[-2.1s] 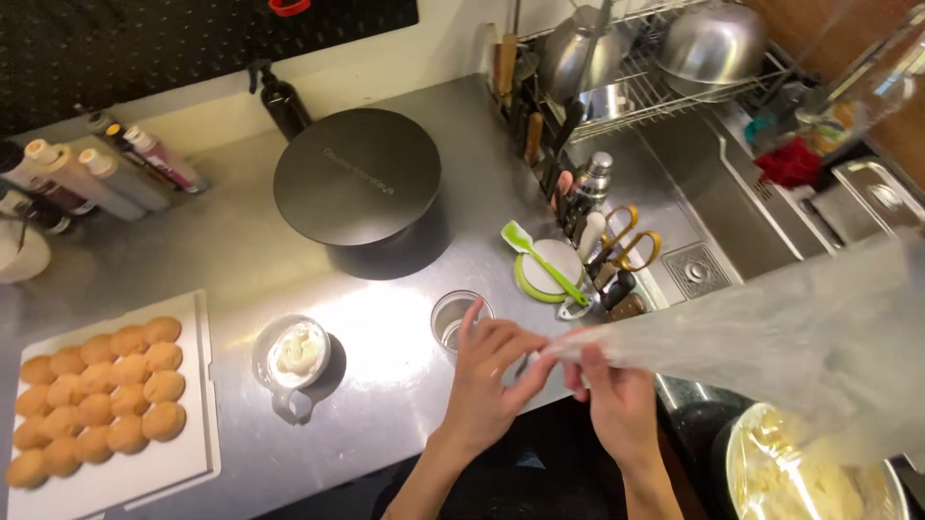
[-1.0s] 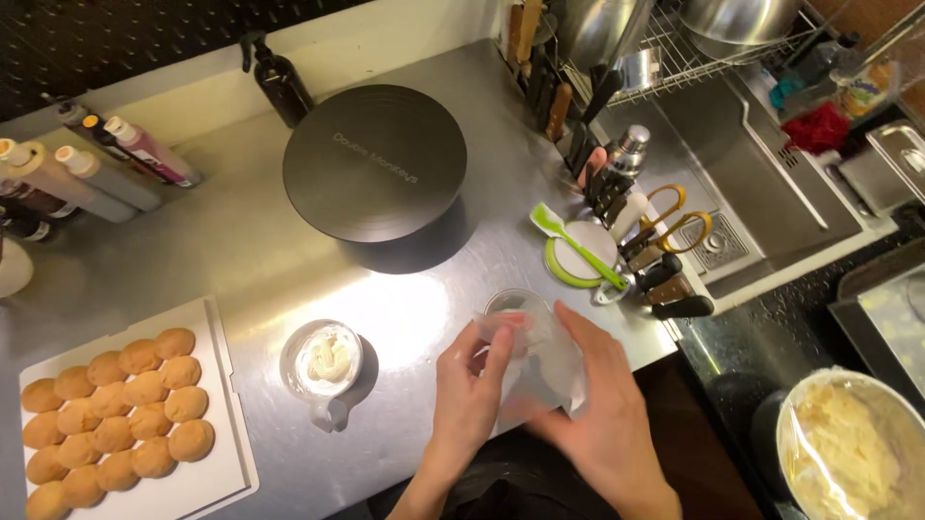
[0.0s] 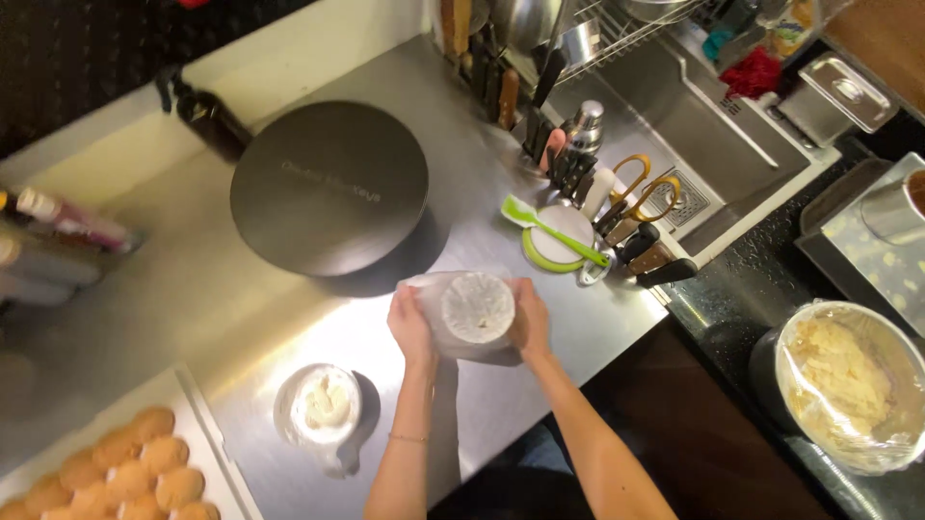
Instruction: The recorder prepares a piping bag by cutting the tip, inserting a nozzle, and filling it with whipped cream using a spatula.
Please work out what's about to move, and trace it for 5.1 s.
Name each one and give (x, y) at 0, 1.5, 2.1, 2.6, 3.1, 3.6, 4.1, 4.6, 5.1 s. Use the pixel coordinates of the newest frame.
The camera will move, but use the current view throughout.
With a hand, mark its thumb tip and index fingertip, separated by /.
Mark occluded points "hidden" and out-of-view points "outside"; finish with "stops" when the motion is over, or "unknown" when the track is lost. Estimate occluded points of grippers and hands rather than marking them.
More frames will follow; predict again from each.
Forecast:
green spatula: (554, 234) outside outside (873, 411) (857, 418) (893, 449) (718, 409) (460, 425) (522, 411)
white plastic measuring jug: (321, 406) (321, 406) (321, 406) (321, 406) (321, 406) (321, 406) (321, 406) (413, 440) (480, 443)
sheet of cling film: (850, 384) (850, 384) (853, 359) (845, 347) stops
left hand: (405, 290)/(422, 296) (769, 428)/(792, 434) (808, 339)/(790, 347) (788, 425)/(788, 418) (773, 406)/(777, 402) (749, 406)/(767, 407) (394, 457)/(345, 501) (439, 494)/(417, 498) (510, 503)/(492, 519)
right hand: (511, 290)/(517, 284) (884, 458)/(892, 465) outside outside/(913, 412) (898, 430)/(893, 424) outside/(910, 456) (780, 422)/(758, 410) (511, 419)/(495, 403) (577, 399)/(578, 383)

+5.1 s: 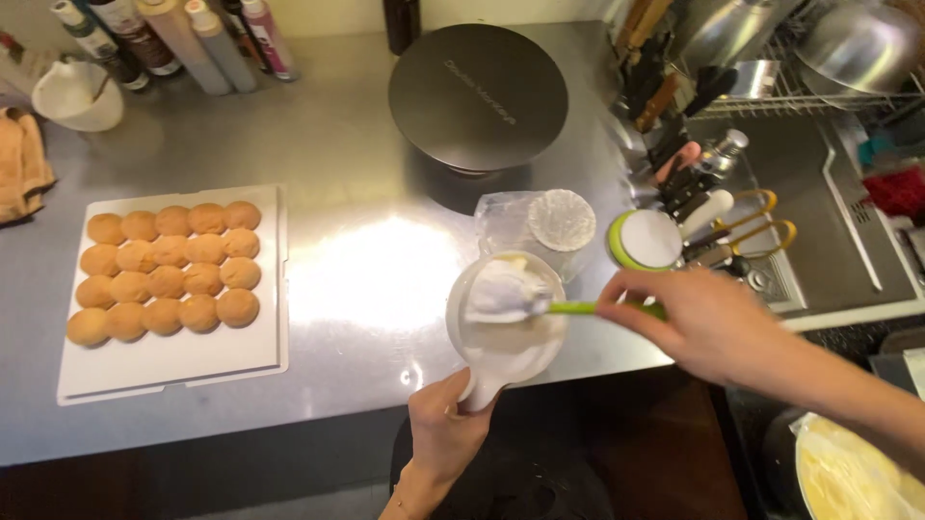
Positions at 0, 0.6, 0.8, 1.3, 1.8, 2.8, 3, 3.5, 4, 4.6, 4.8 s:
green spatula: (556, 306) (548, 323) (497, 331) (540, 277) (527, 320) (574, 330) (554, 339) (541, 274) (519, 303) (507, 326) (544, 282)
white plastic measuring jug: (506, 318) (486, 313) (479, 300) (489, 300) (487, 291) (488, 318) (486, 314) (496, 315) (466, 295) (469, 298) (475, 301)
left hand: (504, 383)/(483, 388) (484, 377)/(475, 367) (477, 373)/(473, 359) (470, 372)/(463, 364) (459, 361)/(455, 347) (436, 364)/(434, 338) (441, 366)/(437, 355) (466, 385)/(458, 383) (440, 355)/(445, 335) (428, 361)/(434, 346) (419, 378)/(430, 360)
right hand: (611, 315)/(614, 311) (596, 340)/(573, 319) (568, 349)/(538, 311) (592, 309)/(565, 275) (588, 331)/(553, 298) (618, 342)/(609, 322) (605, 333)/(598, 356) (594, 296)/(568, 280) (567, 304)/(542, 289) (563, 327)/(539, 306) (576, 309)/(568, 278)

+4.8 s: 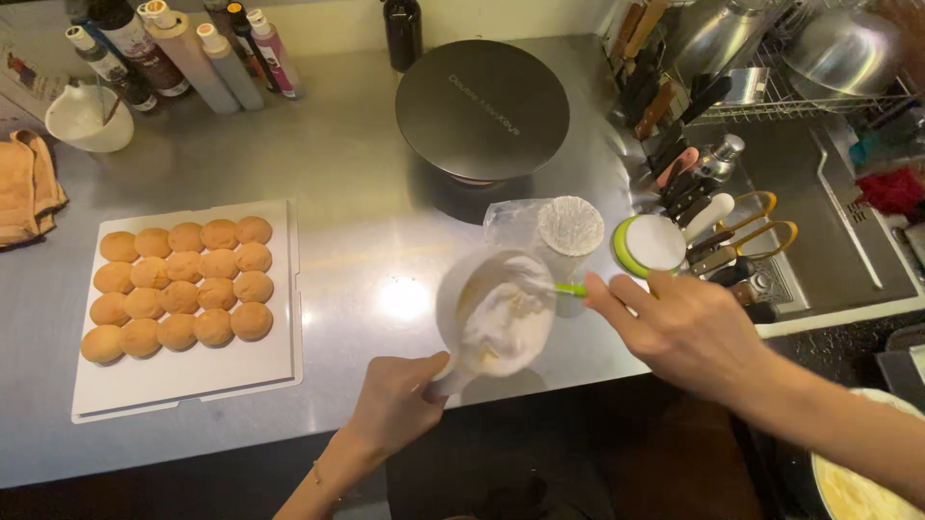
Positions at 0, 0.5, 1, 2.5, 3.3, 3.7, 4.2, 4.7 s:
green spatula: (567, 289) (571, 276) (547, 297) (525, 267) (554, 295) (565, 285) (565, 273) (546, 304)
white plastic measuring jug: (496, 311) (502, 304) (495, 296) (500, 292) (496, 317) (484, 305) (502, 307) (494, 299)
left hand: (442, 389)/(453, 370) (474, 386)/(477, 373) (462, 380)/(464, 368) (477, 358)/(472, 347) (448, 374)/(460, 352) (430, 384)/(438, 375) (479, 381)/(475, 376) (467, 383)/(471, 371)
right hand: (600, 315)/(590, 285) (606, 303)/(605, 281) (581, 338)/(577, 315) (587, 289)/(572, 273) (600, 309)/(567, 286) (606, 313)/(599, 283) (606, 291)/(598, 269) (586, 342)/(571, 326)

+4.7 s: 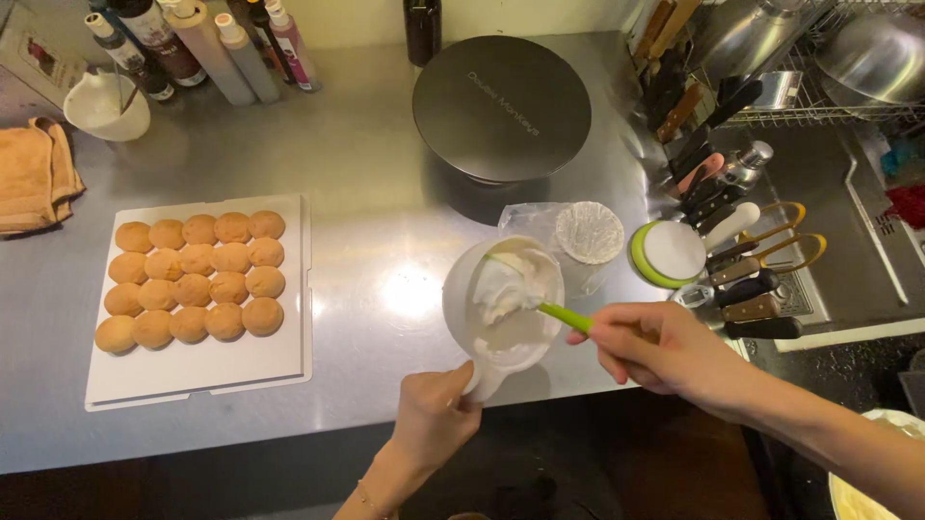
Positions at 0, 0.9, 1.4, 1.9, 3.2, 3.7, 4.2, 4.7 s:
green spatula: (556, 312) (570, 267) (506, 302) (510, 260) (526, 251) (520, 287) (454, 274) (454, 274)
white plastic measuring jug: (503, 303) (498, 277) (469, 265) (490, 281) (490, 304) (458, 287) hidden hidden
metal bowl of yellow custard: (877, 477) (877, 477) (877, 477) (877, 477) (877, 477) (877, 477) (877, 477) outside
sheet of cling film: (885, 469) (885, 469) (885, 469) (885, 469) (885, 469) (885, 469) (885, 469) outside
left hand: (472, 389)/(477, 377) (484, 357)/(478, 343) (473, 339)/(469, 326) (467, 348)/(462, 334) (443, 363)/(453, 342) (450, 352)/(438, 350) unknown
right hand: (597, 353)/(582, 335) (606, 286)/(601, 289) (553, 310)/(545, 291) (554, 277)/(560, 268) (580, 273)/(560, 247) (559, 296)/(552, 340) (614, 410)/(616, 388) outside

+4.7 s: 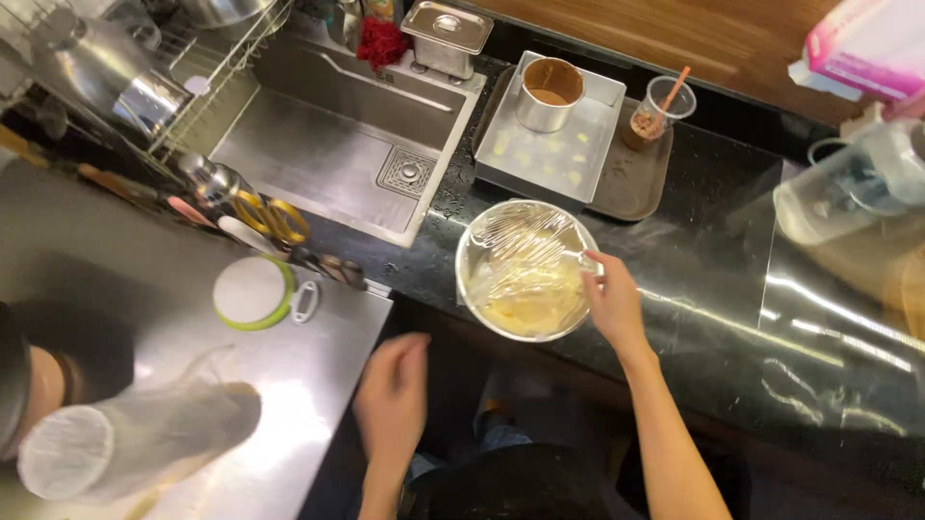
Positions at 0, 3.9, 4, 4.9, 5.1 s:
green spatula: outside outside outside outside (162, 499)
left hand: (401, 360)/(402, 348) outside outside outside outside

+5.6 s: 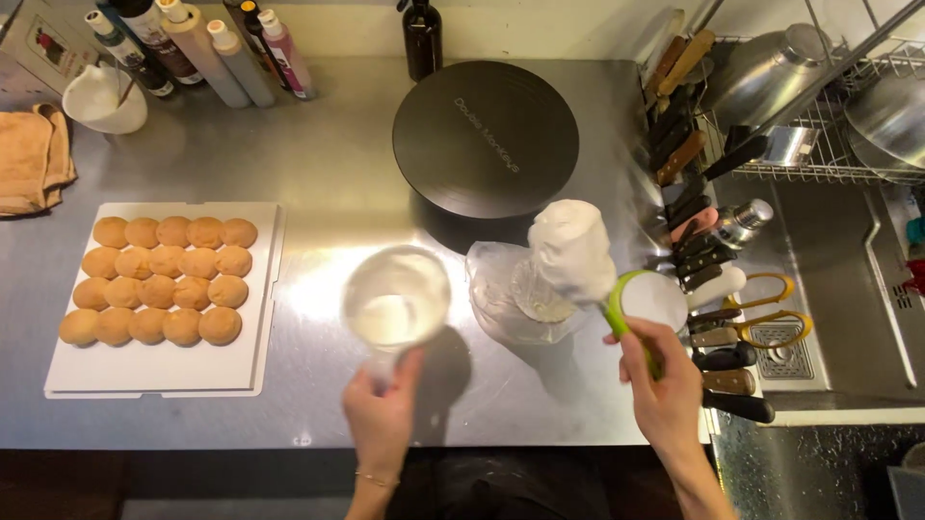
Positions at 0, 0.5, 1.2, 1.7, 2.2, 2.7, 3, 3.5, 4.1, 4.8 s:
green spatula: (607, 303) (589, 326) (565, 303) (533, 308) (526, 313) (566, 281) (529, 357) (593, 357) (614, 317) (424, 296)
white plastic measuring jug: (396, 300) (396, 312) (471, 305) (468, 320) (482, 336) (473, 294) (481, 291) (414, 294) (379, 307) (401, 272)
left hand: (419, 358)/(409, 378) (412, 365)/(393, 401) (428, 378)/(418, 377) (434, 381)/(432, 359) (420, 381)/(422, 360) (397, 357)/(398, 345) (406, 355)/(409, 349) (433, 361)/(428, 357) (397, 350)/(396, 371) (402, 339)/(368, 324)
right hand: (623, 343)/(617, 327) (607, 365)/(614, 346) (632, 359)/(609, 315) (569, 334)/(558, 332) (602, 326)/(559, 303) (632, 320)/(594, 284) (568, 392)/(554, 364) (605, 388)/(586, 372) (634, 363)/(639, 339) (433, 345)/(439, 320)

